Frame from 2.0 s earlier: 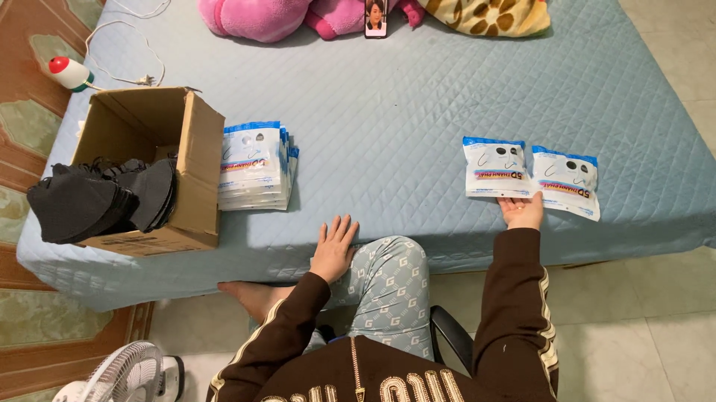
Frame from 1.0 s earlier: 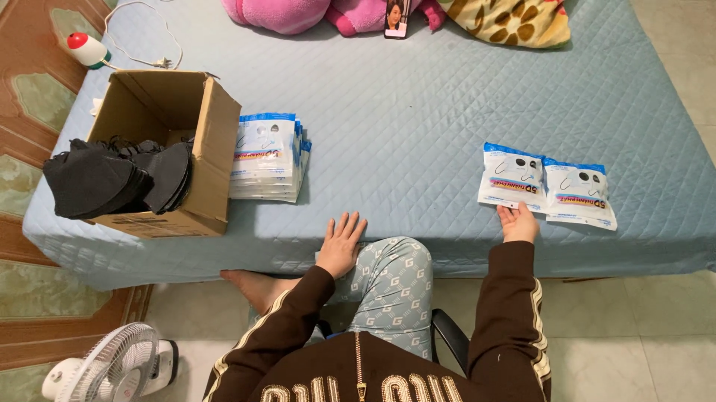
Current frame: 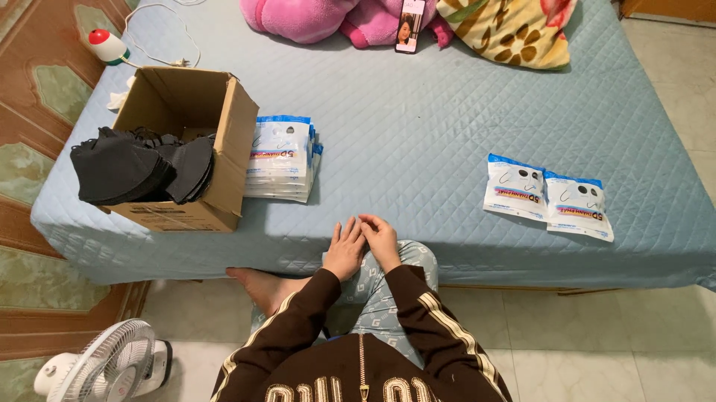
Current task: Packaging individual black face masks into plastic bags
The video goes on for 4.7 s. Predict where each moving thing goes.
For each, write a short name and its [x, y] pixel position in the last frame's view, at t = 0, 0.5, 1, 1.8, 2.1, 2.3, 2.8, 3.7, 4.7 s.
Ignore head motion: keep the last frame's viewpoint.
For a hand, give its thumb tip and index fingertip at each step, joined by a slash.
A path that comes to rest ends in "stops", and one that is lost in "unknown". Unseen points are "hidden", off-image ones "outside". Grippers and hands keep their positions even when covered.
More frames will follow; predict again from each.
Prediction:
stack of black face masks: [117, 169] [117, 169] [117, 169] [117, 169] [117, 169] [117, 169] [120, 165] [119, 155] [177, 173]
left hand: [363, 248]/[368, 227] [373, 256]/[378, 220] [368, 264]/[368, 223] [193, 203]/[186, 188] [87, 188]/[77, 195] [94, 180]/[106, 188] [156, 192]/[118, 163] [140, 182]/[130, 151] [185, 194]/[167, 162]
right hand: [360, 224]/[358, 215] [341, 240]/[339, 229] [337, 249]/[337, 239] [352, 228]/[343, 223] [352, 228]/[344, 223] [352, 229]/[344, 223] [348, 232]/[342, 224] [347, 235]/[342, 224] [343, 247]/[333, 249]

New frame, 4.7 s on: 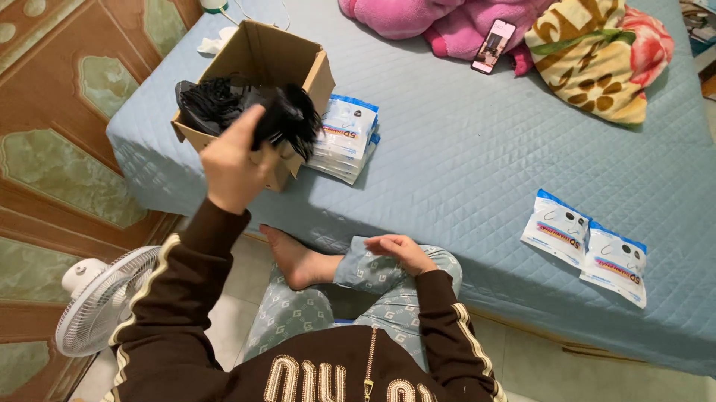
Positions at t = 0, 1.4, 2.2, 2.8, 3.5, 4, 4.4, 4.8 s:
stack of black face masks: [280, 118] [427, 221] [419, 220] [431, 220] [444, 214] [442, 216] stops
single black face mask: hidden hidden hidden [409, 196] [396, 200] stops
left hand: [265, 143]/[263, 108] [407, 242]/[427, 228] [404, 221]/[398, 205] [389, 200]/[387, 199] [379, 203]/[377, 188] [379, 205]/[381, 192] stops
right hand: [379, 238]/[367, 237] [444, 213]/[421, 210] [437, 213]/[418, 208] [448, 213]/[429, 206] [472, 210]/[445, 206] [469, 210]/[442, 207] stops

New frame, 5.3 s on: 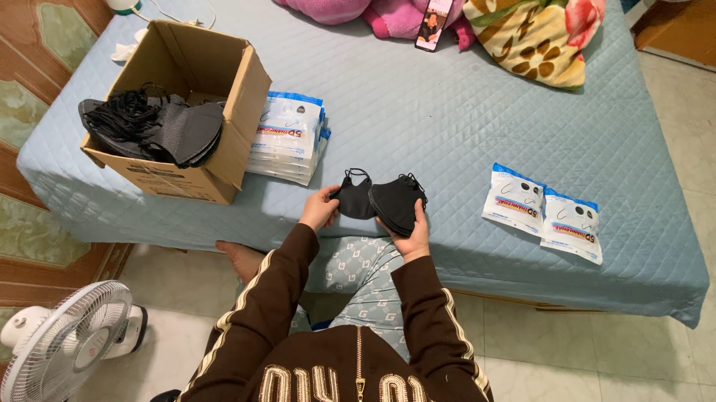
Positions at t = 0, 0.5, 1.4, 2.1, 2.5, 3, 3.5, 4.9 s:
stack of black face masks: [396, 204] [396, 203] [396, 203] [396, 204] [395, 204] [394, 203] [393, 206] [410, 203]
left hand: [336, 202]/[339, 189] [337, 201]/[338, 189] [337, 200]/[338, 190] [337, 200]/[339, 190] [338, 200]/[339, 189] [339, 193]/[337, 186] [374, 205]/[366, 187] [338, 196]/[336, 190]
right hand: [420, 195]/[396, 196] [416, 191]/[394, 195] [415, 195]/[395, 196] [414, 195]/[393, 197] [414, 194]/[394, 198] [412, 195]/[391, 196] [404, 200]/[390, 196] [421, 197]/[413, 199]

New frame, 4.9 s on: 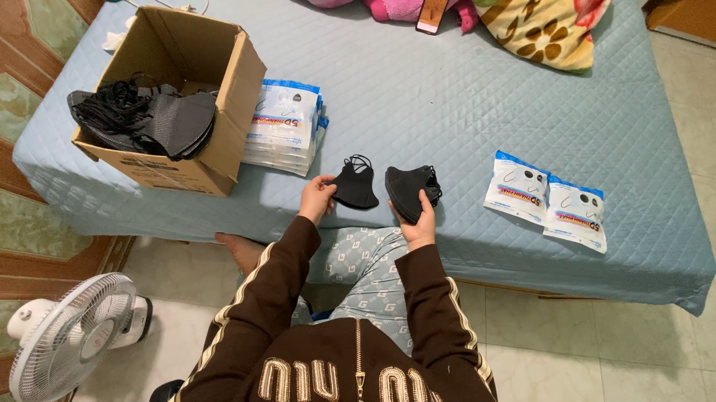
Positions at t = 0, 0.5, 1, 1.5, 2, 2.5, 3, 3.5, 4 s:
stack of black face masks: [409, 192] [405, 192] [400, 193] [387, 196] stops
left hand: [336, 186]/[335, 179] [335, 186]/[334, 181] [336, 187]/[333, 176] [345, 201]/[336, 177] stops
right hand: [420, 185]/[412, 188] [416, 185]/[407, 186] [411, 187]/[401, 187] [397, 190]/[387, 189] [392, 193]/[385, 191] stops

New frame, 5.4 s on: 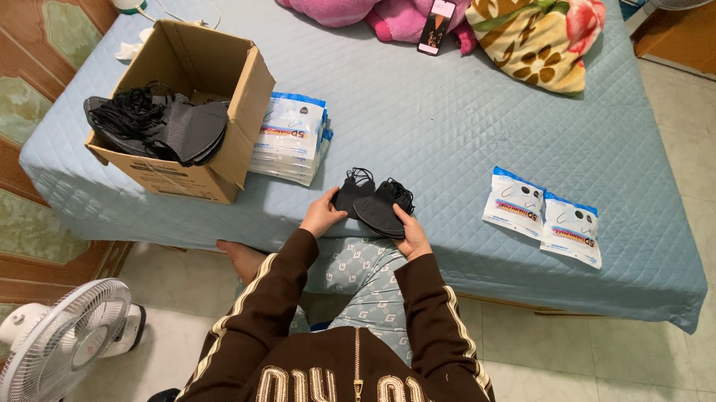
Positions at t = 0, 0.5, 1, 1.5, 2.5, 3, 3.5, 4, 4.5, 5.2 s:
stack of black face masks: [383, 209] [382, 209] [387, 207] [386, 206] [386, 206] [397, 209] [406, 205] [400, 206] [395, 206] [388, 208]
single black face mask: hidden hidden hidden hidden hidden [378, 194] [359, 197] [355, 193] stops
left hand: [347, 216]/[339, 188] [347, 216]/[339, 188] [344, 211]/[336, 189] [367, 206]/[356, 186] [364, 207]/[361, 197] [352, 192]/[352, 188] [335, 200]/[335, 192] [334, 199]/[334, 192] [332, 197]/[330, 191] [369, 206]/[360, 187]
right hand: [392, 205]/[387, 203] [392, 205]/[386, 204] [395, 202]/[388, 199] [394, 203]/[387, 202] [393, 203]/[388, 201] [399, 201]/[394, 200] [418, 197]/[410, 198] [410, 199]/[401, 197] [403, 198]/[396, 197] [395, 202]/[388, 204]

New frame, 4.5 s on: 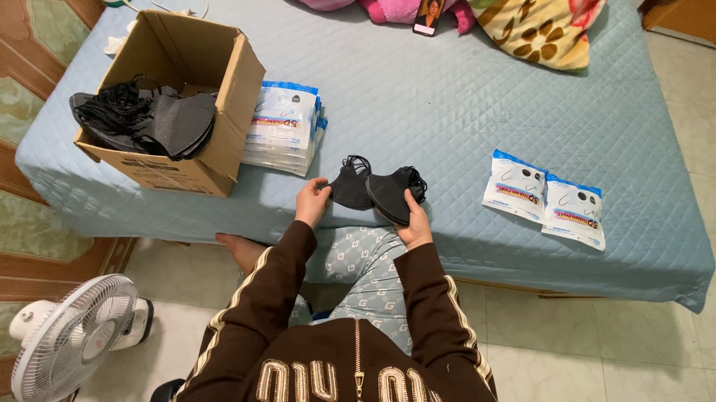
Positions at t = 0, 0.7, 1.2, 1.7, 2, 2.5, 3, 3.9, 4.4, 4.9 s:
single black face mask: hidden hidden hidden [373, 191] [358, 177] [351, 186] stops
left hand: [330, 189]/[328, 182] [367, 197]/[358, 178] [364, 199]/[363, 193] [348, 188]/[351, 182] [336, 176]/[336, 171] [331, 189]/[330, 184] stops

